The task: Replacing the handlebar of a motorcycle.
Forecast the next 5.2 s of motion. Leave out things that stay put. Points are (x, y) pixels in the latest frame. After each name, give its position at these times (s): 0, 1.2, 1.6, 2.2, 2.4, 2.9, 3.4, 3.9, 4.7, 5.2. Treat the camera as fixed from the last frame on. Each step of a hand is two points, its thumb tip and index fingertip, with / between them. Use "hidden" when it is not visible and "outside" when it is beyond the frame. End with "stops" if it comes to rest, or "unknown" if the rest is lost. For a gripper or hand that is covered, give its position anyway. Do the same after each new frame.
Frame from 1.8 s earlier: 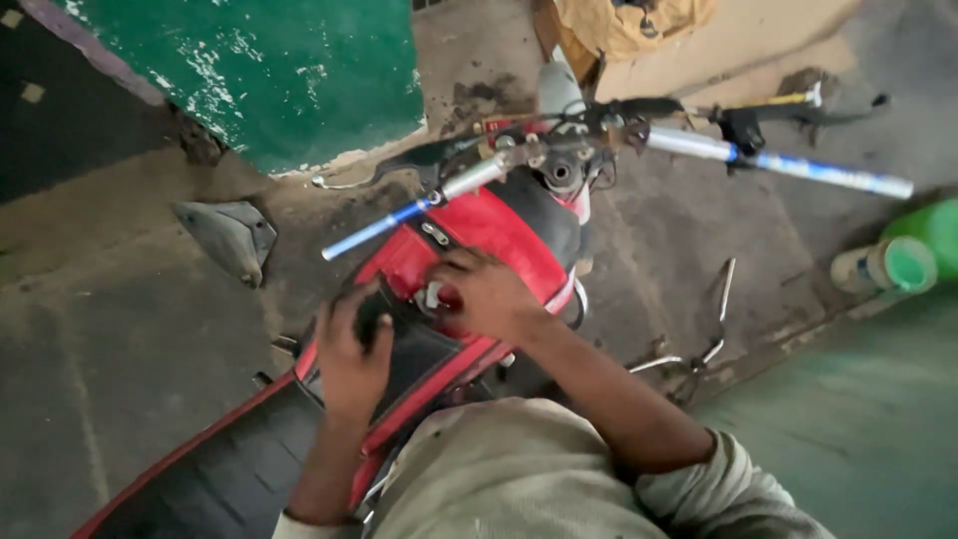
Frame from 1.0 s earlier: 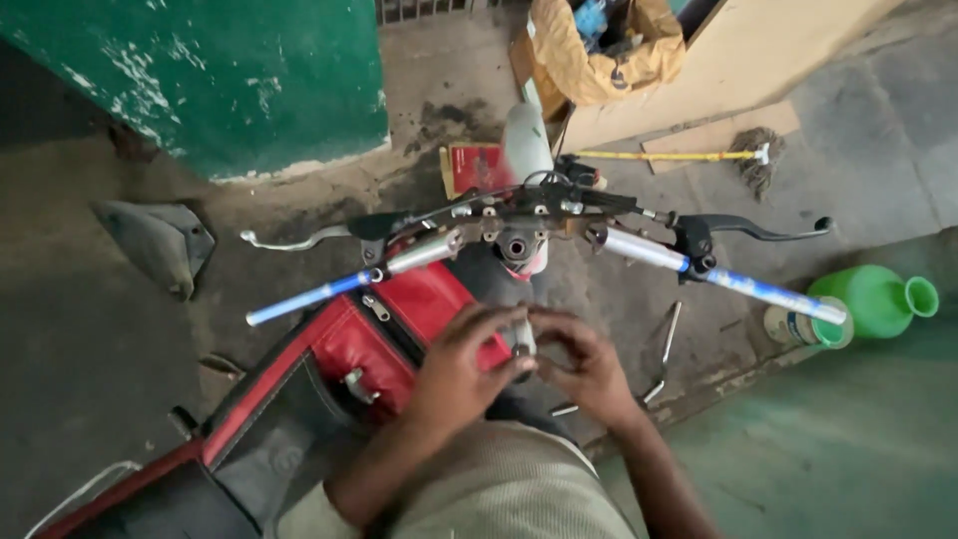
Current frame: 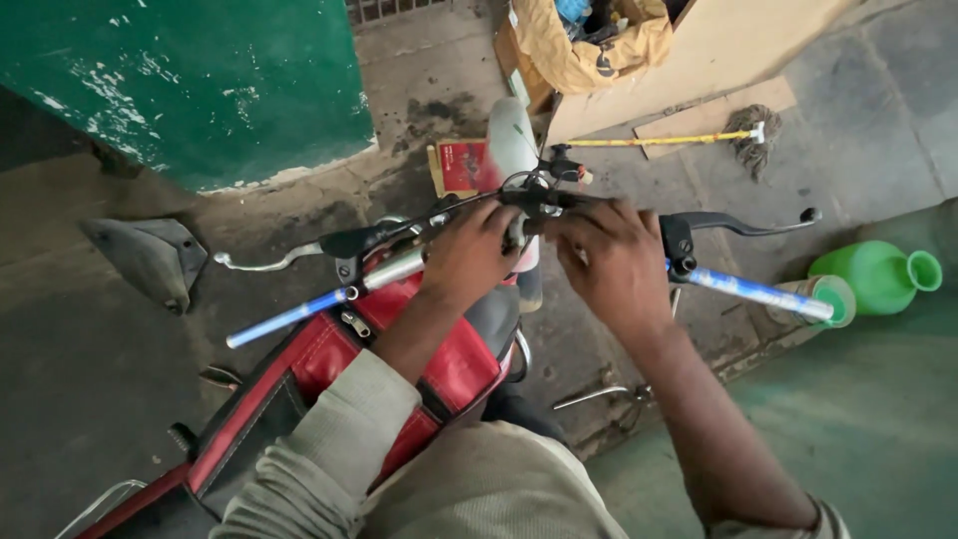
blue and silver handlebar assembly: (506, 237) (507, 232) (500, 237) (499, 233) (504, 232) (497, 236) (501, 225) (502, 235) (485, 244) (500, 231)
small silver handlebar clamp: (330, 421) (330, 421) (330, 421) (330, 421) (330, 421) (348, 429) (353, 412) (396, 381) (471, 328) (540, 298)
left hand: (519, 245)/(515, 208) (502, 243)/(519, 213) (501, 239)/(519, 214) (378, 206)/(369, 168) (326, 334)/(312, 311) (373, 424)/(343, 381) (368, 412)/(342, 376) (392, 394)/(366, 375) (458, 305)/(475, 314) (363, 306)/(341, 276)
right hand: (563, 244)/(553, 229) (518, 255)/(521, 239) (513, 245)/(520, 225) (534, 233)/(548, 227) (531, 221)/(547, 209) (517, 221)/(530, 210) (521, 214)/(540, 212) (529, 253)/(535, 242) (474, 332)/(472, 299) (557, 290)/(557, 269)

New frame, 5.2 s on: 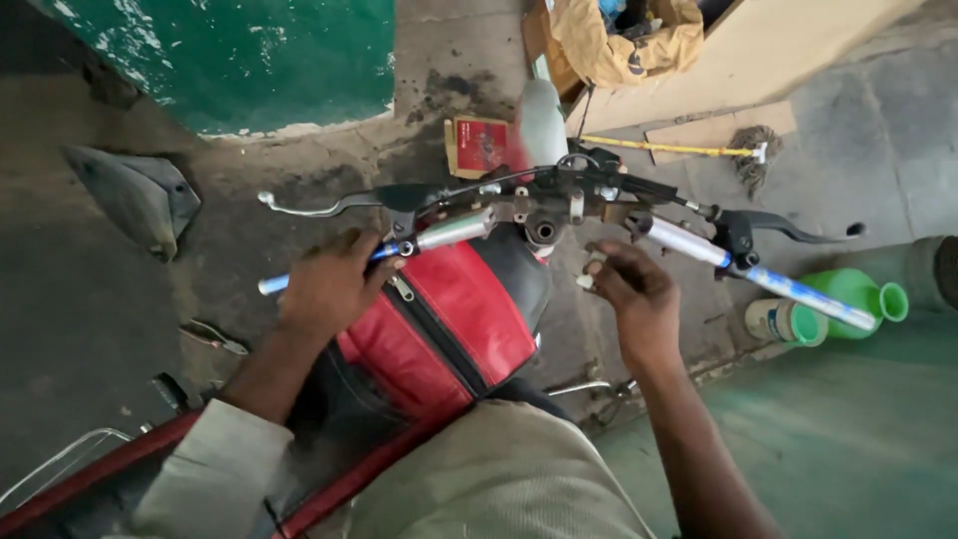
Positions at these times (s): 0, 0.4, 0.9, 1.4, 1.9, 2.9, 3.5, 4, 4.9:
small silver handlebar clamp: (590, 274) (573, 254) hidden hidden hidden hidden hidden hidden hidden
right hand: (600, 270)/(600, 250) (574, 258)/(583, 238) (522, 209)/(532, 190) (525, 204)/(524, 188) (524, 201)/(532, 192) (514, 194)/(525, 171) (511, 191)/(528, 190) (520, 230)/(524, 205) (513, 217)/(529, 213)

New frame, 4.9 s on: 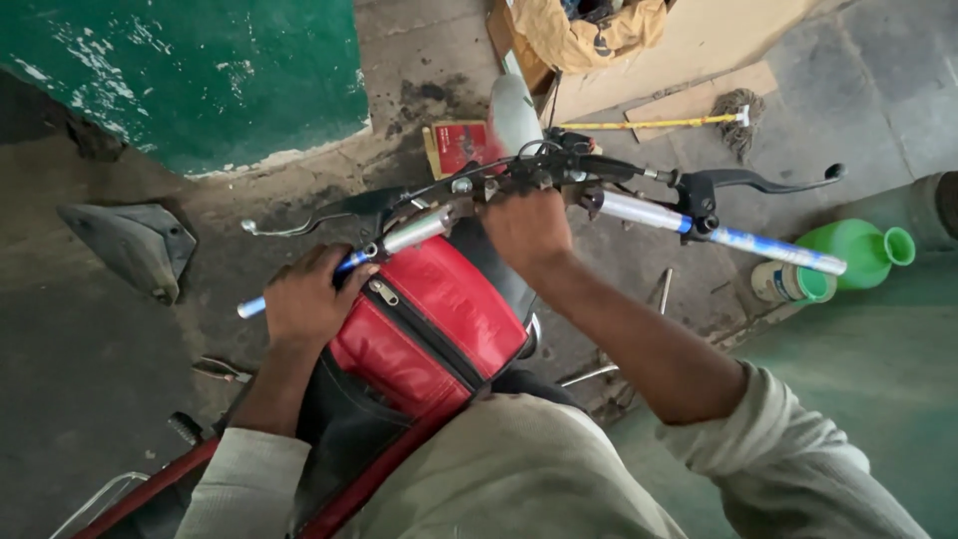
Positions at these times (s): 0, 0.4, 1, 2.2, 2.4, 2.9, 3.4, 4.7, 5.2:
left hand: (373, 270)/(348, 252) (375, 271)/(348, 255) (376, 271)/(349, 256) (378, 273)/(352, 261) (378, 273)/(352, 258) (377, 272)/(350, 255) (490, 191)/(478, 168) (502, 213)/(486, 193) (500, 214)/(488, 197)
right hand: (487, 219)/(504, 213) (492, 224)/(501, 208) (495, 192)/(501, 187) (490, 195)/(504, 188) (487, 213)/(508, 198) (496, 223)/(501, 210) (507, 232)/(512, 224) (540, 215)/(551, 201) (539, 210)/(551, 203)

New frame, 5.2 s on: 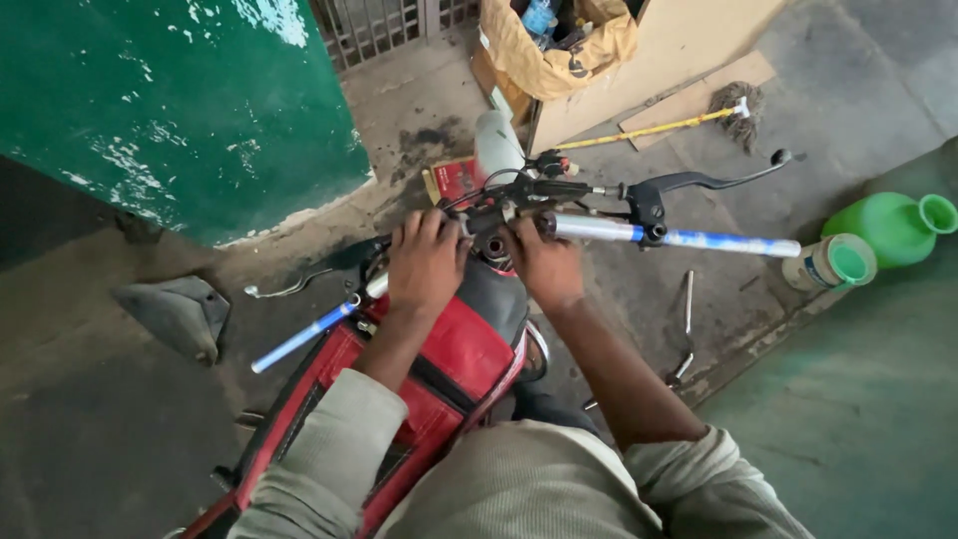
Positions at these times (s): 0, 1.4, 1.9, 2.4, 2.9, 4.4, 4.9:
left hand: (467, 242)/(454, 228) (466, 243)/(451, 217) (464, 229)/(446, 207) (426, 262)/(409, 240) (410, 308)/(401, 289) stops
right hand: (504, 233)/(515, 224) (503, 232)/(508, 222) (503, 237)/(503, 228) (505, 212)/(501, 195) stops

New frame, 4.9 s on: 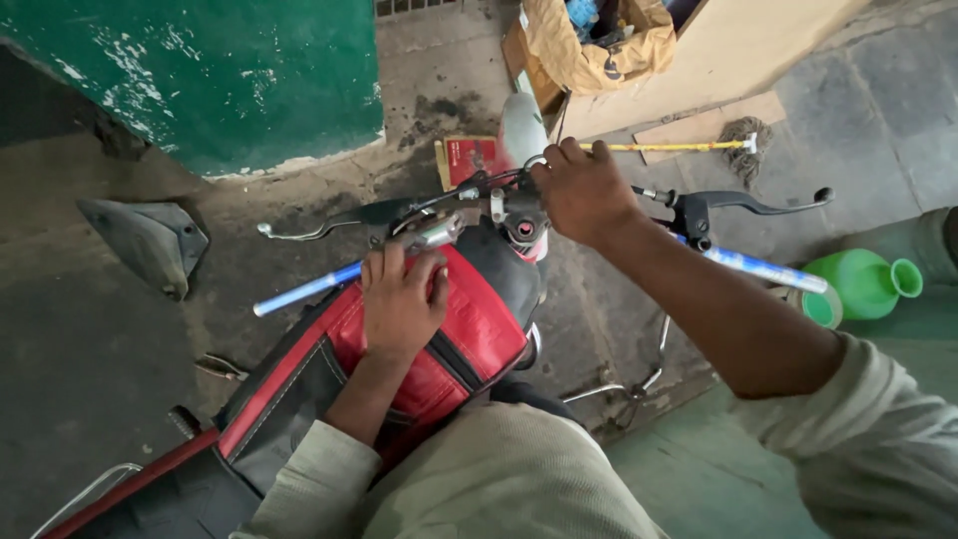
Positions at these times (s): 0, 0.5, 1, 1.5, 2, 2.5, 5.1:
blue and silver handlebar assembly: (521, 204) (523, 205) (534, 202) (541, 198) (539, 197) (535, 195) hidden
left hand: (442, 273)/(438, 259) (472, 262)/(463, 243) (564, 218)/(547, 211) (560, 219)/(550, 197) stops
right hand: (547, 197)/(552, 179) (536, 182)/(556, 170) (596, 361)/(600, 357) (578, 381)/(584, 383) (572, 401)/(578, 399) (572, 404)/(579, 404) outside

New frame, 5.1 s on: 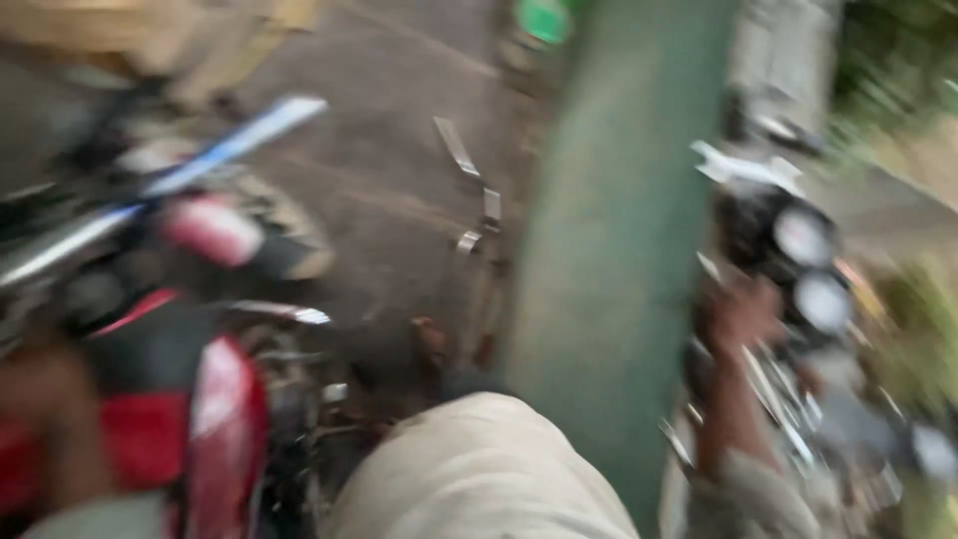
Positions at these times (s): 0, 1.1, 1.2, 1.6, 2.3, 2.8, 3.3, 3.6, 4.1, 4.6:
metal T-handle wrench: hidden hidden hidden (117, 490) (69, 439) outside outside outside outside outside

